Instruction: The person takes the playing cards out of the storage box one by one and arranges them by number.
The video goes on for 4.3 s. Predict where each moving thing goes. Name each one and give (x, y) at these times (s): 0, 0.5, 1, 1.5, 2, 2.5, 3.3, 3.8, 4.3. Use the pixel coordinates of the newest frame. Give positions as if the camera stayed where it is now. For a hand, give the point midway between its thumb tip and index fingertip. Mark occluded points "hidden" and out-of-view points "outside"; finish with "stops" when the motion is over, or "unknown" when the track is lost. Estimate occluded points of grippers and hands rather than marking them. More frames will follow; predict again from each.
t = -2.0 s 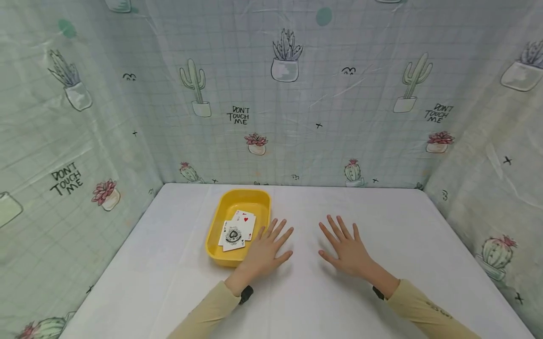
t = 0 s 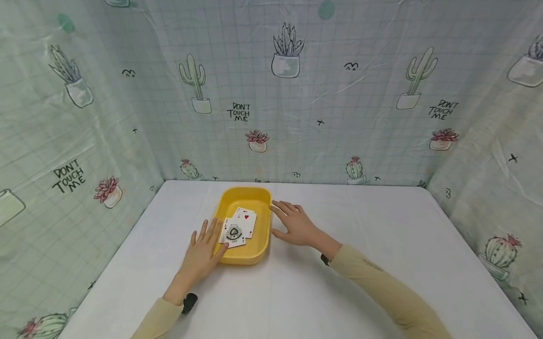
ace of spades playing card: (234, 233) (234, 233) (234, 233) (234, 233) (234, 232) (235, 231) (238, 222) (247, 214) (261, 208)
right hand: (268, 219) (251, 221) (238, 225) (233, 234) (234, 234) (234, 232) (239, 222) (248, 215) (262, 209)

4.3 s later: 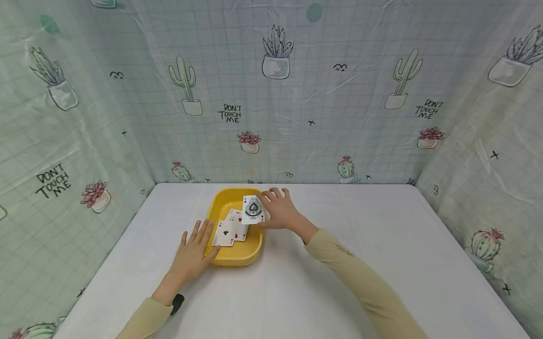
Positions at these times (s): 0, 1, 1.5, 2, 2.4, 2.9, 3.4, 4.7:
ace of spades playing card: (254, 209) (285, 209) stops
right hand: (255, 210) (286, 210) (289, 212) (287, 213) (288, 213) (288, 211) (286, 207) (250, 212)

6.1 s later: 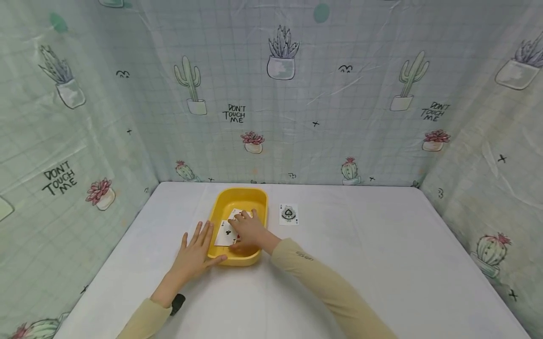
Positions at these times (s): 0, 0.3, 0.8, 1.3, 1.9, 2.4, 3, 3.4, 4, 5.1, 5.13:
ace of clubs playing card: (227, 233) (227, 233) (227, 233) (229, 232) (235, 224) (245, 218) (260, 215) (275, 212) (295, 212) (311, 213) (311, 213)
right hand: (226, 234) (224, 237) (223, 237) (226, 234) (231, 226) (241, 220) (257, 218) (272, 215) (291, 215) (309, 214) (309, 214)

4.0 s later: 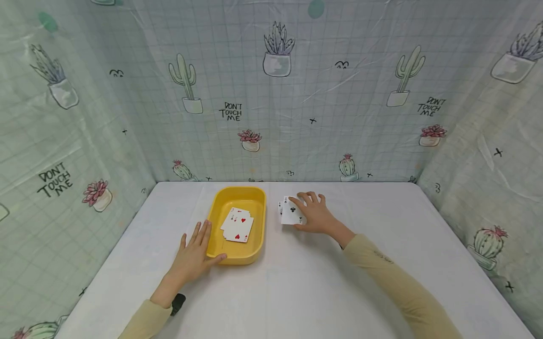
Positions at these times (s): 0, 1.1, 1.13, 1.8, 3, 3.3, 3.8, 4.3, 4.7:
ace of clubs playing card: (293, 210) (309, 210) stops
right hand: (290, 212) (307, 211) (307, 211) (308, 211) (306, 211) (303, 207) (289, 207) (269, 210) (257, 215)

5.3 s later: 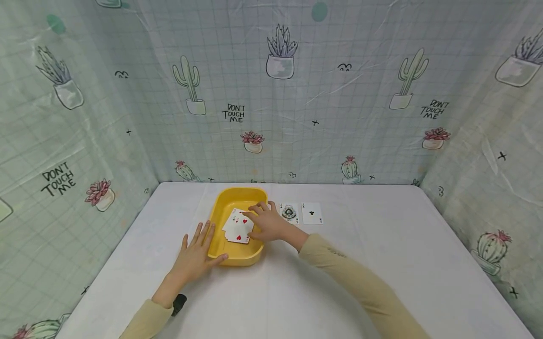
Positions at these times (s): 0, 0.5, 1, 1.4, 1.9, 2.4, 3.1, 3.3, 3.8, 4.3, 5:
two of hearts playing card: (241, 229) (241, 229) (241, 229) (240, 229) (239, 228) (240, 226) (255, 218) (259, 216) (275, 218) (287, 228) (289, 238)
right hand: (244, 224) (239, 229) (235, 232) (235, 233) (238, 229) (240, 224) (252, 219) (256, 217) (273, 218) (285, 228) (286, 239)

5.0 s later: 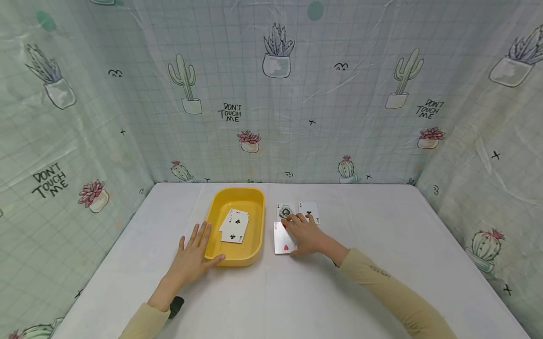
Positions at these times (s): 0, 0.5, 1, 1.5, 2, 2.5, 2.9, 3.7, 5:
right hand: (283, 238) (285, 241) (286, 241) (286, 241) (280, 228) (267, 218) (255, 219) (238, 227) (231, 231)

